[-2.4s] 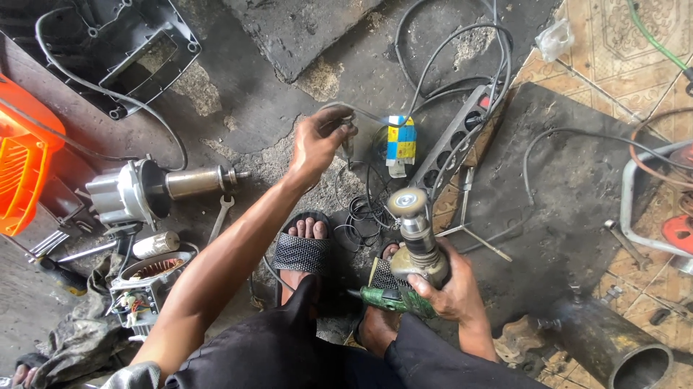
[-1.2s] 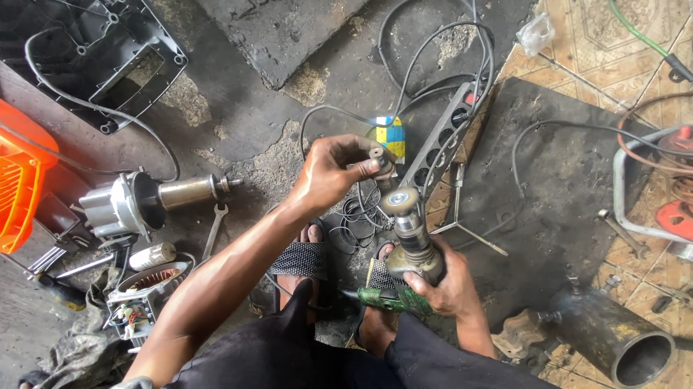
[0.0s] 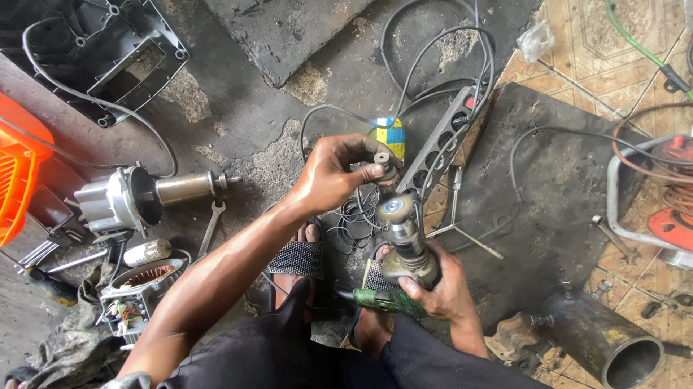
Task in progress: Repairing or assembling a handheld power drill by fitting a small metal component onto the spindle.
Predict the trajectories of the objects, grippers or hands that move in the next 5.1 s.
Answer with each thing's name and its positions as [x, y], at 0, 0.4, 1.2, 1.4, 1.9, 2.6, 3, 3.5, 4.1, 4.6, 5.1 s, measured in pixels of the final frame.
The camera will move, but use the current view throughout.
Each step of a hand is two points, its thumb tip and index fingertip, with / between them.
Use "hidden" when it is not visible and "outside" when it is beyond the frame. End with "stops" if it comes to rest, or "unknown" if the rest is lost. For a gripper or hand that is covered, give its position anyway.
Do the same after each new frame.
left hand: [389, 173]/[392, 158] [391, 181]/[395, 164] [386, 162]/[388, 152] [380, 153]/[381, 145] [378, 150]/[378, 144] [385, 155]/[379, 147] [385, 153]/[379, 147] [387, 157]/[379, 148] [382, 150]/[371, 145] stops

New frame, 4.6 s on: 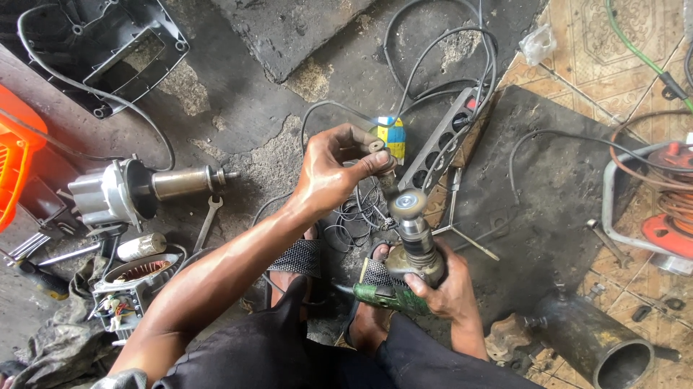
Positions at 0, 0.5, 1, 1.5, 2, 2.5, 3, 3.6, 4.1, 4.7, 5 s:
small metal shaft with flange: [384, 168] [383, 164] [386, 171] [390, 180] [393, 183] [393, 184] [393, 183] [393, 181] [393, 179] [390, 175] [395, 180]
left hand: [393, 155]/[381, 147] [391, 151]/[377, 144] [395, 157]/[383, 149] [400, 173]/[389, 159] [402, 175]/[391, 163] [400, 177]/[390, 164] [399, 178]/[390, 164] [390, 179]/[392, 164] [392, 178]/[397, 160] [386, 171]/[392, 154] [392, 178]/[398, 165]
right hand: [396, 277]/[408, 250] [395, 276]/[409, 247] [394, 276]/[408, 247] [397, 278]/[410, 248] [400, 277]/[412, 248] [401, 277]/[413, 246] [402, 277]/[414, 248] [412, 280]/[417, 243] [413, 280]/[417, 246] [413, 282]/[418, 248] [416, 277]/[420, 243]

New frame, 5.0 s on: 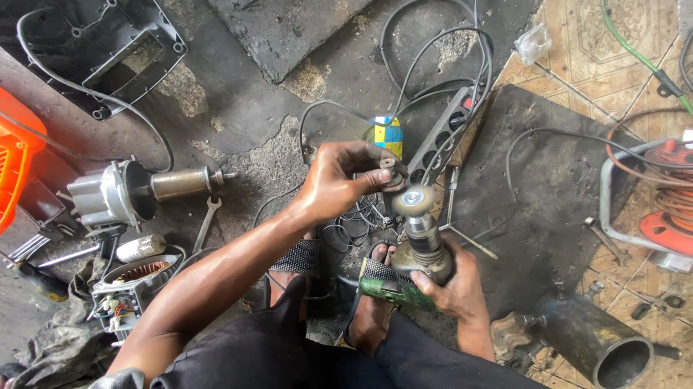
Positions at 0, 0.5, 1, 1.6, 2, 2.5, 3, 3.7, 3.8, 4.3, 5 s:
small metal shaft with flange: [392, 180] [392, 181] [390, 177] [381, 167] [381, 167] [380, 166] [383, 166] [386, 177] [385, 176] [384, 175] [389, 179]
left hand: [389, 178]/[396, 166] [389, 181]/[397, 166] [386, 173]/[394, 160] [375, 156]/[381, 141] [374, 157]/[381, 143] [375, 154]/[378, 140] [381, 156]/[380, 141] [393, 175]/[389, 166] [390, 172]/[389, 164] [390, 171]/[388, 161] [395, 173]/[389, 165]

